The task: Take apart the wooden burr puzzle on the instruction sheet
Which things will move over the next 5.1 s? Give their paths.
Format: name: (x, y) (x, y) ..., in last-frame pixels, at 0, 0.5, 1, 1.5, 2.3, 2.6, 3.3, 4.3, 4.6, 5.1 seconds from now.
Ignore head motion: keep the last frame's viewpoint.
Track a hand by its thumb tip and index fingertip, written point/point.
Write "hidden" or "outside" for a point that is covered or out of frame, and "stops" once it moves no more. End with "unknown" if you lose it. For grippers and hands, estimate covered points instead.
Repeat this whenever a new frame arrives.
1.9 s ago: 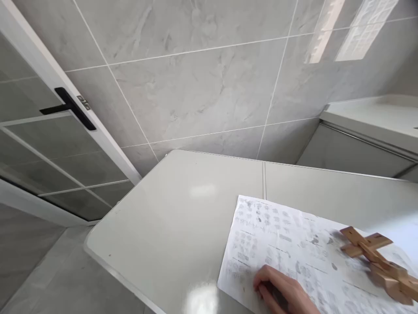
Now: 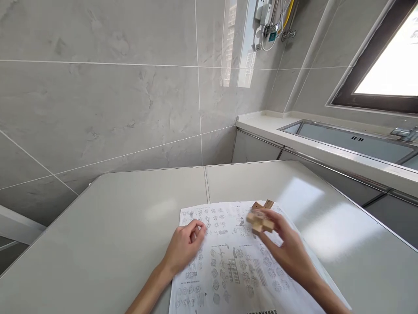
light wooden burr puzzle: (260, 222) (212, 228) (206, 223) (212, 232) (210, 232) (212, 235) (216, 243) (212, 225) (196, 222) (210, 238)
left hand: (207, 227)/(206, 235) (218, 240)/(213, 212) (217, 234)/(208, 216) (223, 248)/(213, 220) (223, 241)/(213, 219) (226, 252)/(215, 224) (232, 264)/(220, 234) (208, 224)/(211, 233) (193, 214)/(197, 235) (214, 228)/(213, 247)
right hand: (259, 230)/(260, 213) (219, 239)/(214, 216) (219, 236)/(215, 220) (220, 227)/(214, 231) (222, 229)/(219, 230) (224, 235)/(218, 236) (220, 251)/(224, 247) (218, 243)/(216, 221) (220, 251)/(214, 226) (217, 245)/(213, 237)

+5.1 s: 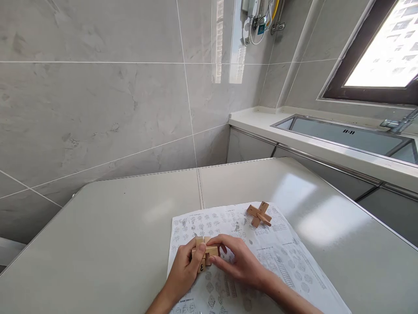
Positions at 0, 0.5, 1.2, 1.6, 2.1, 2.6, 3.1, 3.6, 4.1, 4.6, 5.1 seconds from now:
light wooden burr puzzle: (203, 253) (208, 245) (195, 233) (200, 249) (202, 255) (204, 259) (193, 242) (176, 225) (175, 223) stops
light notched wooden piece: hidden hidden (209, 252) (209, 252) (209, 254) (209, 258) (197, 241) (179, 223) (178, 221) stops
light wooden key piece: hidden hidden (217, 238) (220, 256) (217, 255) (216, 258) (204, 239) (185, 222) (184, 219) stops
dark wooden cross puzzle: (259, 215) (259, 215) (259, 215) (259, 215) (259, 215) (259, 215) (259, 215) (259, 215) (259, 215) (257, 212) (237, 221)
left hand: (206, 242)/(207, 260) (212, 255)/(214, 265) (198, 241)/(187, 253) (198, 256)/(191, 263) (217, 279)/(212, 234) (218, 271)/(217, 240) (204, 251)/(202, 227) (186, 229)/(183, 212) (182, 227)/(178, 214) (184, 237)/(185, 229) (201, 241)/(204, 243)
right hand: (210, 259)/(207, 250) (214, 250)/(211, 244) (222, 228)/(223, 237) (217, 241)/(224, 252) (215, 242)/(214, 240) (215, 242)/(215, 242) (214, 242)/(211, 235) (218, 242)/(211, 237) (224, 220)/(223, 231) (261, 210)/(254, 220) (238, 232)/(241, 250)

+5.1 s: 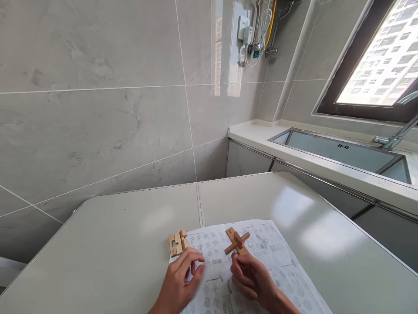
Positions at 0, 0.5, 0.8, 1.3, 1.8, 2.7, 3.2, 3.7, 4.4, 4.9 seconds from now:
dark wooden cross puzzle: (237, 243) (228, 274) (217, 262) (218, 265) (219, 266) (226, 255) (228, 251) (224, 260) (223, 261) (222, 263)
left hand: (202, 265)/(205, 266) outside/(233, 252) (232, 297)/(214, 243) (235, 298)/(218, 247) (233, 298)/(219, 248) (227, 279)/(210, 240) (223, 275)/(210, 239) (223, 273)/(221, 248) (220, 268)/(225, 253) (219, 266)/(224, 254)
right hand: (238, 256)/(242, 275) (236, 290)/(253, 309) (227, 259)/(230, 282) (228, 255)/(223, 262) (228, 257)/(226, 263) (236, 245)/(233, 251) (237, 242)/(233, 248) (234, 246)/(230, 254) (232, 248)/(229, 255) (226, 261)/(223, 263)

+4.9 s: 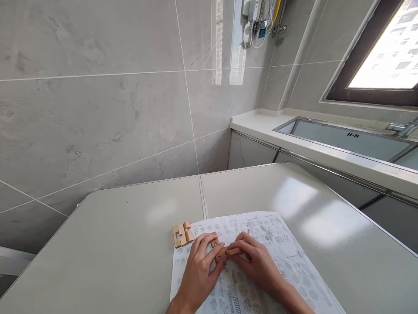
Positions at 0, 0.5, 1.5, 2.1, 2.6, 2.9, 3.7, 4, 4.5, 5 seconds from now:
dark wooden cross puzzle: (226, 253) (223, 257) (224, 263) (223, 266) (207, 250) (210, 251) (212, 255) (215, 259) (217, 263) (220, 262)
dark slotted wooden slat: (214, 242) (214, 242) (214, 242) (214, 242) (214, 242) (214, 242) (214, 242) (221, 250) (223, 256) (226, 257)
dark notched wooden slat: hidden hidden (237, 252) (236, 254) (247, 230) (243, 240) (231, 240) (229, 240) (228, 242) (232, 254)
left hand: (223, 256)/(228, 245) (228, 264)/(227, 253) (223, 260)/(230, 255) (222, 258)/(229, 254) (205, 241)/(207, 239) (211, 245)/(203, 229) (211, 249)/(210, 236) (229, 263)/(218, 232) (229, 267)/(222, 235) (230, 272)/(224, 236)
right hand: (230, 251)/(227, 253) (230, 257)/(228, 262) (234, 253)/(237, 267) (234, 252)/(238, 265) (249, 227)/(252, 240) (242, 235)/(243, 243) (234, 244)/(231, 235) (234, 244)/(231, 235) (235, 246)/(229, 241) (233, 250)/(228, 251)

